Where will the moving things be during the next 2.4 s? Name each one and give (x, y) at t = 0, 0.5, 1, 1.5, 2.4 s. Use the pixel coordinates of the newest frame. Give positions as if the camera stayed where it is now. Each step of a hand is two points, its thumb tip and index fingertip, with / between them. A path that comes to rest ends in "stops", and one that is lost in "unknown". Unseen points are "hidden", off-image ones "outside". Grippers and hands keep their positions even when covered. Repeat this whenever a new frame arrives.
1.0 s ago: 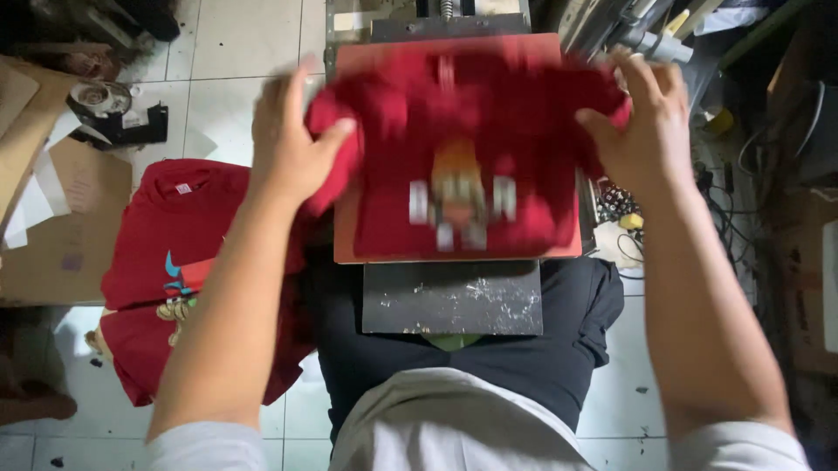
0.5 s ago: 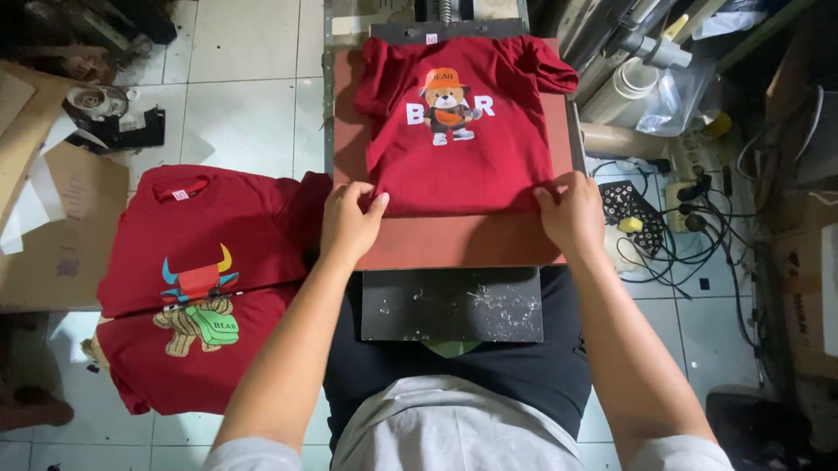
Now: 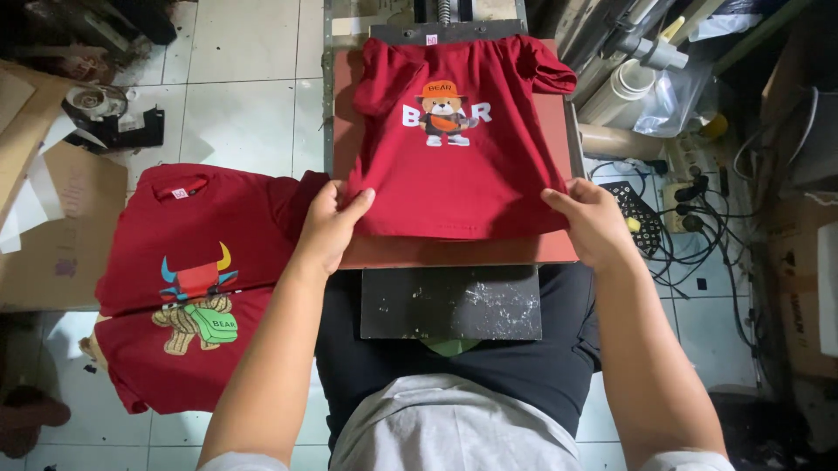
red T-shirt with orange-hatted bear print: (453, 136) (453, 149) (452, 163) stops
left hand: (376, 190)/(367, 188) (373, 240)/(354, 238) (370, 258)/(352, 263) (416, 160)/(405, 132) (367, 116)/(365, 105)
right hand: (542, 191)/(549, 194) (541, 241)/(553, 230) (544, 262)/(561, 250) (491, 178)/(503, 155) (497, 149)/(512, 126)

